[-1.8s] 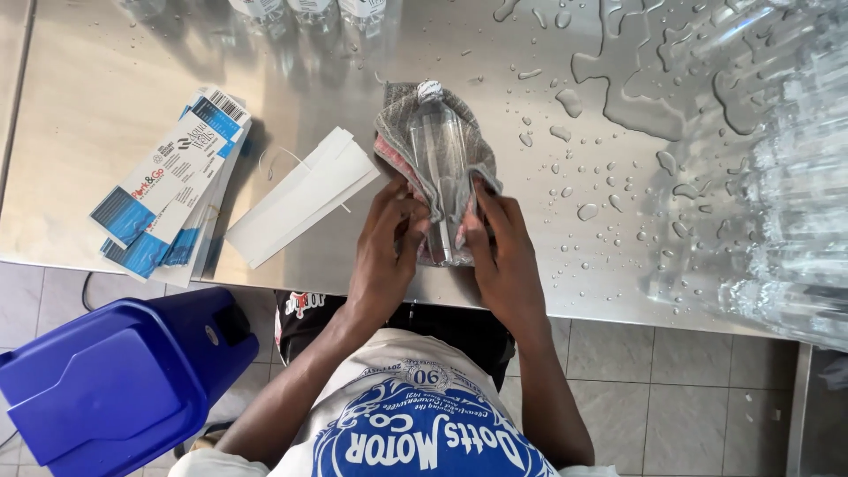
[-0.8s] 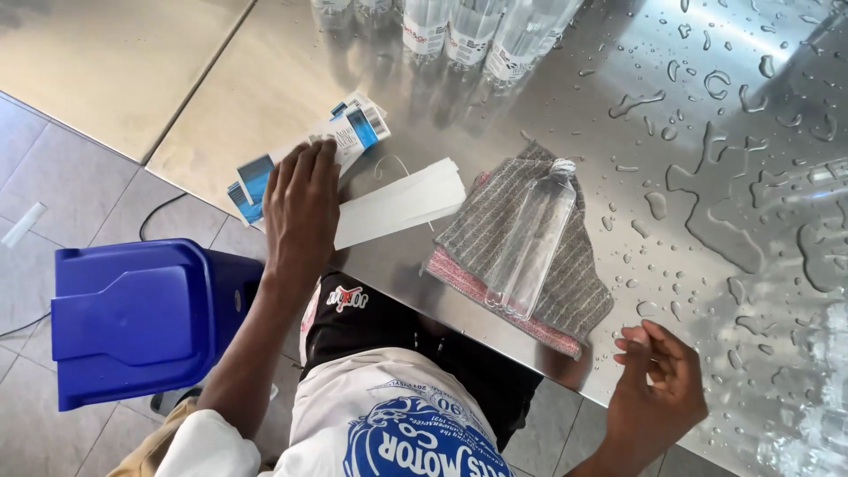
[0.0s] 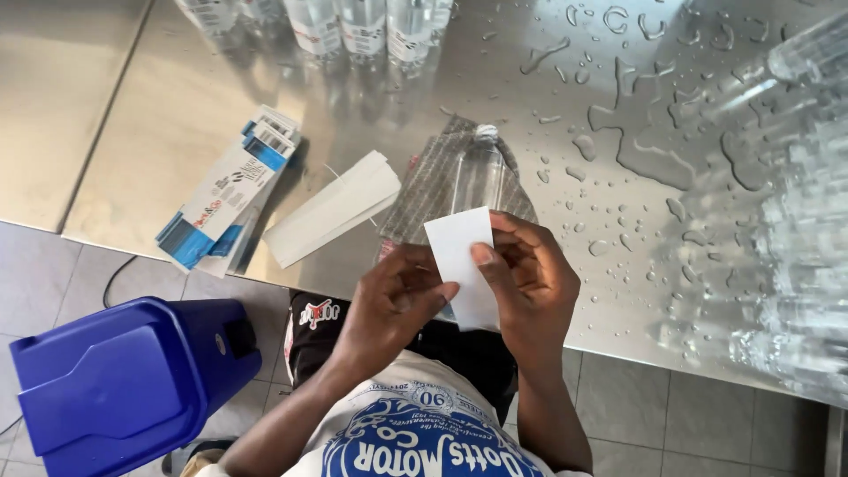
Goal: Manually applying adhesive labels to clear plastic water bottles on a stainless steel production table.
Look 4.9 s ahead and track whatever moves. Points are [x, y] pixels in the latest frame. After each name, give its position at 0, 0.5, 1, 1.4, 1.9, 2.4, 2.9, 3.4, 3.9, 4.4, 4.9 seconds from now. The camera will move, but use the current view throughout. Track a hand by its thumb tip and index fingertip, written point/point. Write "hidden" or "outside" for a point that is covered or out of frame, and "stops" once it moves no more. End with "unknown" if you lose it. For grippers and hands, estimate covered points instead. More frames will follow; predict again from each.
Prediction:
blue and white adhesive label: [466, 262] [479, 259] [488, 285] [470, 255] [472, 289] [534, 272] [497, 277] [491, 284] [478, 304] [473, 296] [531, 258]
left hand: [447, 295]/[441, 264] [462, 255]/[462, 237] [476, 268]/[483, 257] [413, 229]/[421, 204] [477, 282]/[470, 235] [482, 363]/[506, 290] [403, 246]/[441, 256] [460, 284]/[490, 248] [473, 292]/[492, 273] [464, 282]/[488, 272] [363, 197]/[386, 195]
right hand: [485, 251]/[499, 218] [484, 264]/[503, 235] [494, 270]/[502, 261] [538, 291]/[546, 284] [512, 293]/[515, 279] [500, 321]/[507, 323] [504, 311]/[507, 292] [522, 301]/[518, 273] [507, 320]/[499, 289] [499, 313]/[488, 286] [602, 291]/[621, 259]

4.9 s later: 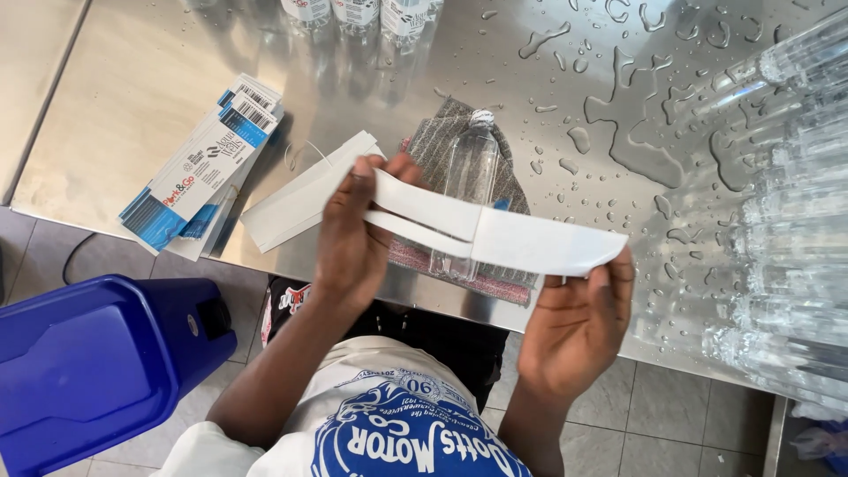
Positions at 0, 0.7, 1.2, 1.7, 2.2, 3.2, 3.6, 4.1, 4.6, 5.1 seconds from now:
blue and white adhesive label: [537, 244] [644, 221] [721, 257] [601, 221] [453, 251] [477, 248] [475, 241] [475, 238] [472, 240] [475, 234]
wide white backing strip: [424, 205] [354, 139] stops
narrow white backing strip: [417, 233] [519, 230] [518, 246] [426, 212] [335, 180] stops
left hand: [362, 166]/[385, 167] [280, 167]/[290, 144] [474, 233]/[519, 206] [390, 208]/[379, 170] [427, 236]/[437, 231] [458, 237]/[444, 229] [453, 225]/[443, 203] [450, 223]/[442, 202] [446, 225]/[440, 206] [448, 227]/[441, 192]
right hand: [601, 281]/[622, 250] [691, 250]/[723, 217] [823, 317]/outside [630, 264]/[644, 264] [533, 315]/[532, 285] [496, 262]/[510, 250] [493, 252]/[500, 247] [493, 242]/[492, 256] [491, 248]/[496, 249] [477, 247]/[489, 251]

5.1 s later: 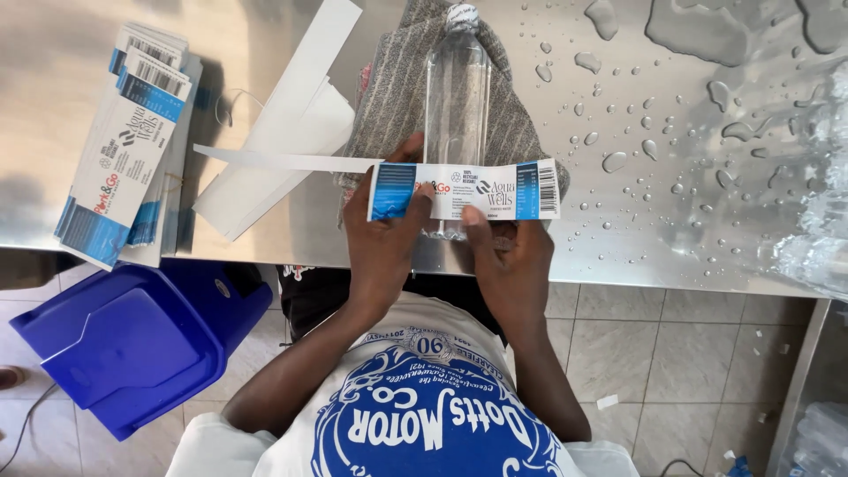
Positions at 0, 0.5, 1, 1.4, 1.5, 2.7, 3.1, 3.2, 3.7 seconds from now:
clear plastic water bottle: [456, 125] [491, 122] [362, 174] [391, 214] [390, 213] [558, 284] [455, 331] [454, 331] outside
blue and white adhesive label: [464, 191] [495, 232] [471, 221] [457, 259] [456, 260] [461, 176] [440, 219] [441, 219] [131, 28]
left hand: [428, 191]/[414, 147] [419, 229]/[391, 174] [365, 166]/[323, 93] [445, 234]/[379, 136] [441, 241]/[382, 138] [475, 253]/[467, 239] [430, 271]/[435, 240] [426, 261]/[435, 235] [217, 53]/[142, 24]
right hand: [468, 207]/[487, 206] [489, 278]/[568, 188] [509, 240]/[568, 179] [421, 286]/[483, 184] [420, 293]/[475, 183] [495, 297]/[576, 257] [457, 320]/[493, 266] [456, 319]/[489, 270] [513, 322]/[505, 325]

